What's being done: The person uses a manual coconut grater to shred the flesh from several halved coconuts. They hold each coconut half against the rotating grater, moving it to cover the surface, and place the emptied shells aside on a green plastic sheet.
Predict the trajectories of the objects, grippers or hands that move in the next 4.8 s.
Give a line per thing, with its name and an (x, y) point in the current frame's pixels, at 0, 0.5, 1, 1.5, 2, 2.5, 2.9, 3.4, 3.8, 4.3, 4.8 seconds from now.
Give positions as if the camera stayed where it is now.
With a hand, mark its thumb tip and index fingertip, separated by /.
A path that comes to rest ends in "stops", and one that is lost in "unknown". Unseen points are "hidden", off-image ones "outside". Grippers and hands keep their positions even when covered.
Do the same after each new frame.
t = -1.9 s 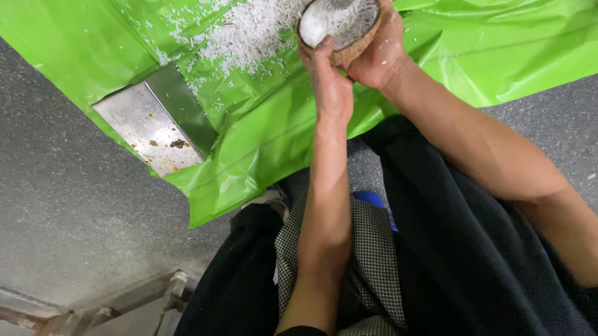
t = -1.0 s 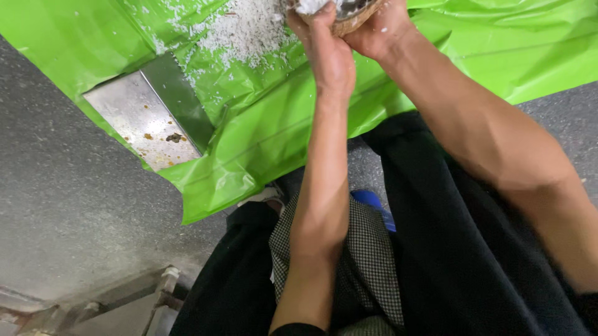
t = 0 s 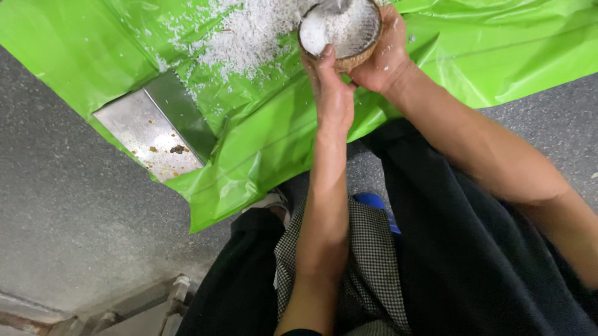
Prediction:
coconut half, mostly scraped: (340, 33) (336, 20) (333, 9) (333, 8) (335, 12) (343, 21) (343, 15) (335, 9) (331, 2) (343, 16) (337, 20)
left hand: (329, 45)/(305, 34) (326, 34)/(301, 15) (329, 7)/outside (324, 15)/outside (323, 22)/(294, 12) (331, 46)/(314, 21) (329, 32)/(310, 4) (325, 19)/outside (321, 3)/outside (336, 40)/(310, 12) (332, 43)/(311, 18)

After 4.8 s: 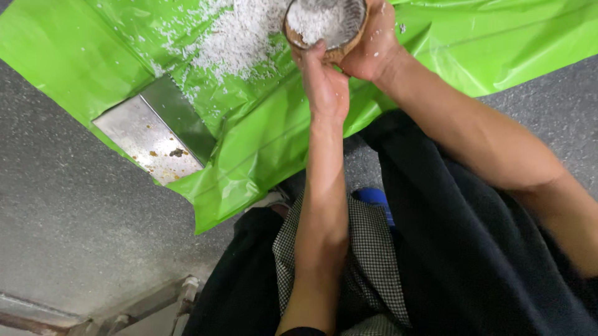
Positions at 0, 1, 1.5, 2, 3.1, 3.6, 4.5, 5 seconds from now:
coconut half, mostly scraped: (325, 23) (329, 4) (331, 24) (324, 25) (321, 1) (338, 34) (329, 16) (324, 9)
left hand: (320, 48)/(299, 22) (311, 2)/outside (315, 46)/(299, 39) (326, 46)/(292, 28) (320, 10)/outside (331, 53)/(301, 42) (317, 24)/(285, 18) (307, 11)/outside

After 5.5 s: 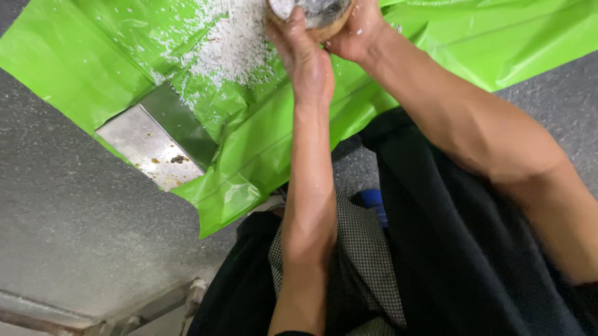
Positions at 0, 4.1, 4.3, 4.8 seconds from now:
coconut half, mostly scraped: (309, 13) (328, 22) (328, 17) (327, 30)
left hand: (289, 15)/outside (284, 30)/(294, 9) (281, 16)/outside (270, 41)/(284, 15)

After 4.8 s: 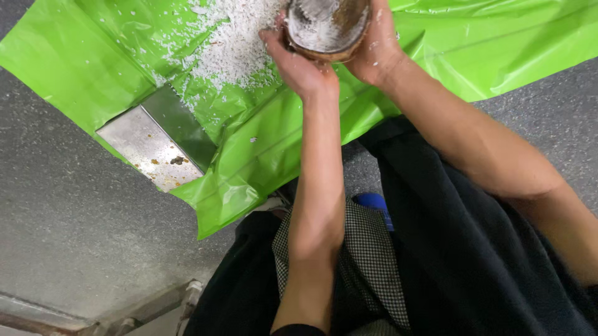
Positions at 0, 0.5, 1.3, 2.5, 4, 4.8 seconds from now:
coconut half, mostly scraped: (327, 24) (325, 16) (324, 24) (321, 17) (318, 12) (337, 14)
left hand: (269, 34)/(283, 7) (279, 15)/outside (277, 20)/(292, 4) (278, 21)/(289, 0) (276, 13)/outside outside
right hand: outside outside (358, 20)/(344, 2) (356, 11)/(353, 5) outside unknown

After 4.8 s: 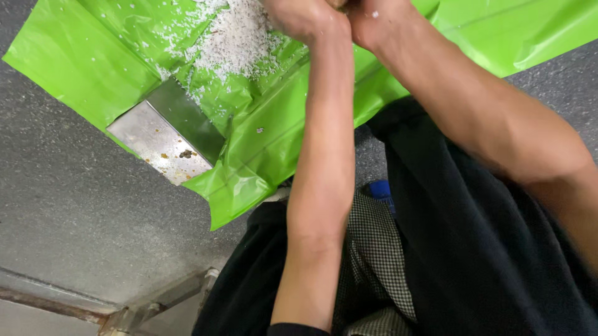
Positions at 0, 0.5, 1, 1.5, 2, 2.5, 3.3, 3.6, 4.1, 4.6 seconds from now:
coconut half, mostly scraped: (332, 3) (309, 1) outside (402, 71) (582, 73) hidden hidden hidden hidden hidden
coconut half with thick white flesh: hidden hidden hidden hidden outside outside (510, 60) (348, 86) (313, 57) (306, 33)

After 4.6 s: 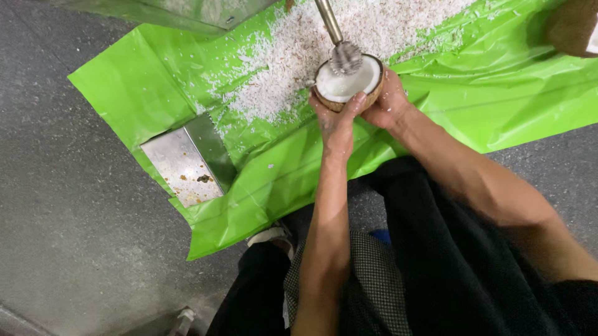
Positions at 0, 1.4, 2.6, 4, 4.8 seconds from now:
coconut half with thick white flesh: (349, 82) (339, 59) (354, 83) (346, 63) (357, 85)
left hand: (360, 96)/(317, 79) (354, 71)/(308, 59) (350, 100)/(324, 90) (335, 64)/(312, 55) (353, 98)/(323, 93)
right hand: (370, 61)/(342, 60) (362, 33)/(334, 35) (381, 62)/(346, 65) (371, 31)/(339, 39) (381, 65)/(345, 62)

